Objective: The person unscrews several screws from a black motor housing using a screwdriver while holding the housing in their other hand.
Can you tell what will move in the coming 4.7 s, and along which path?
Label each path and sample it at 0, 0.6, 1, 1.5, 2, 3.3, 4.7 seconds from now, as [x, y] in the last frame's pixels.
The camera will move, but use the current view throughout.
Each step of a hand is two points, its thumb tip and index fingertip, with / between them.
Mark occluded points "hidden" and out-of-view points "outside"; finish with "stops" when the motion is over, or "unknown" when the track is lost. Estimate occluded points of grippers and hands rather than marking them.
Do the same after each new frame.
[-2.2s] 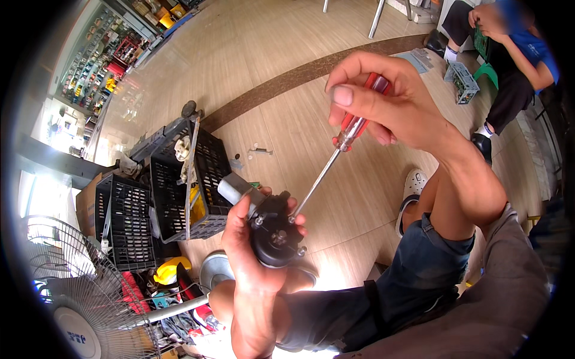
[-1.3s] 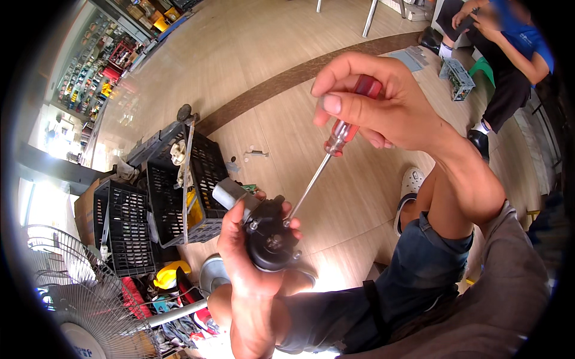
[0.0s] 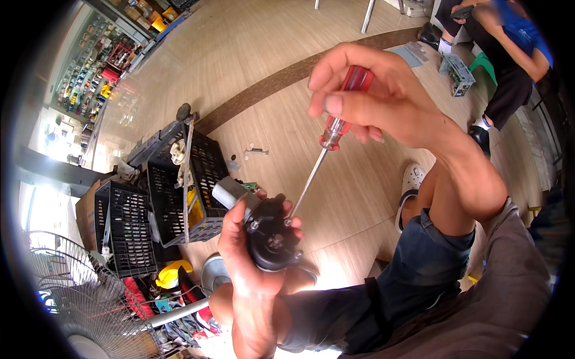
black motor housing with grey cylinder: [264, 229] [265, 229] [261, 229] [261, 229] [261, 230] [260, 228] [241, 227]
red-handled screwdriver: [330, 141] [332, 141] [329, 142] [327, 140] [323, 141] [324, 142] [328, 156]
left hand: [236, 204]/[261, 193] [237, 204]/[261, 193] [231, 204]/[261, 193] [232, 205]/[258, 194] [231, 205]/[257, 194] [230, 203]/[255, 194] [209, 204]/[234, 192]
right hand: [329, 93]/[316, 86] [330, 102]/[319, 94] [339, 107]/[316, 91] [321, 110]/[316, 95] [321, 116]/[310, 90] [323, 116]/[318, 95] [336, 103]/[327, 86]

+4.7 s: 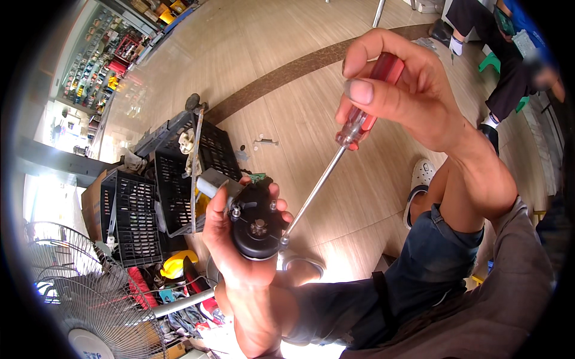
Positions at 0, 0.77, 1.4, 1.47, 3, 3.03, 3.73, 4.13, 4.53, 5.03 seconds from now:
red-handled screwdriver: [347, 142] [345, 146] [351, 153] [350, 153] [348, 154] stops
right hand: [356, 88]/[346, 72] [352, 95]/[344, 77] [368, 140]/[339, 81] [378, 137]/[344, 74] [361, 132]/[336, 85] [359, 133]/[335, 85] [358, 127]/[334, 76] [356, 136]/[336, 93] [355, 134]/[338, 98] [351, 127]/[331, 87]

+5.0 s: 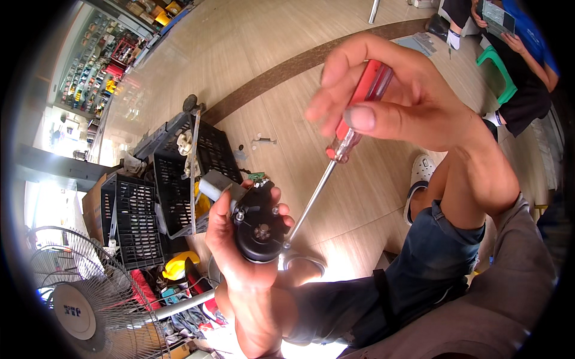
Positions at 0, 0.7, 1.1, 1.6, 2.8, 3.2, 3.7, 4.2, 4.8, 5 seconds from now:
red-handled screwdriver: [339, 152] [340, 155] [339, 156] [336, 158] [337, 161] [335, 162] [336, 159] [342, 169] [345, 163] [335, 168]
right hand: [343, 125]/[323, 85] [371, 131]/[325, 71] [373, 122]/[321, 71] [369, 131]/[327, 82] [368, 151]/[322, 85] [369, 154]/[315, 79] [353, 156]/[314, 92] [361, 159]/[320, 92] [380, 145]/[342, 91] [365, 143]/[329, 83]

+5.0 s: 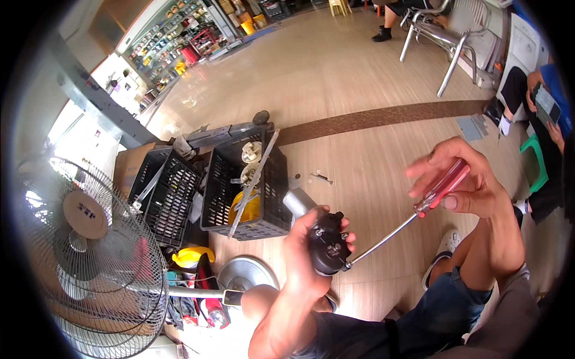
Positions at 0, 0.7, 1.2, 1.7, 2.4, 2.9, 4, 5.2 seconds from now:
black motor housing with grey cylinder: [323, 237] [298, 221] [278, 220] [291, 257] stops
red-handled screwdriver: [420, 209] [398, 181] [377, 177] [362, 226] [367, 218] [364, 214] [371, 214] [373, 211]
left hand: [311, 212]/[329, 210] [276, 195]/[296, 198] [254, 195]/[271, 198] [276, 237]/[290, 233] [271, 237]/[290, 228] [269, 236]/[289, 229] [273, 233]/[292, 228] [266, 234]/[292, 228]
right hand: [444, 197]/[432, 154] [420, 162]/[407, 105] [404, 162]/[400, 129] [380, 223]/[375, 202] [380, 202]/[374, 175] [377, 205]/[369, 176] [379, 205]/[386, 179] [386, 201]/[391, 172]

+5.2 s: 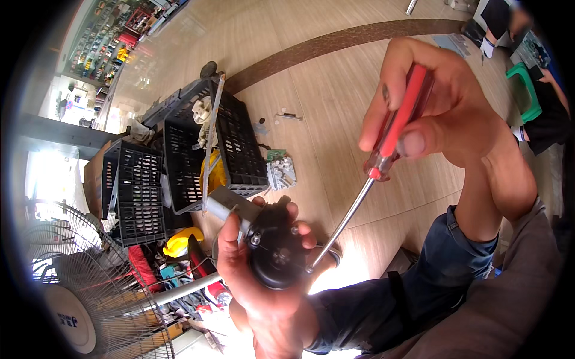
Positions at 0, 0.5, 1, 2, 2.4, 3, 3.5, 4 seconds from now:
black motor housing with grey cylinder: [269, 241] [285, 234] [287, 235] [289, 234] [294, 234] stops
red-handled screwdriver: [377, 169] [368, 118] [363, 122] [369, 126] [376, 129] [375, 129] [373, 136] [372, 132]
left hand: [227, 219]/[259, 200] [252, 213]/[279, 191] [255, 214]/[281, 190] [259, 212]/[284, 189] [264, 211]/[288, 190] stops
right hand: [400, 150]/[394, 95] [396, 80]/[386, 51] [390, 87]/[383, 57] [401, 92]/[390, 57] [411, 76]/[380, 35] [401, 84]/[374, 34] [402, 107]/[377, 55] [405, 109]/[379, 49]

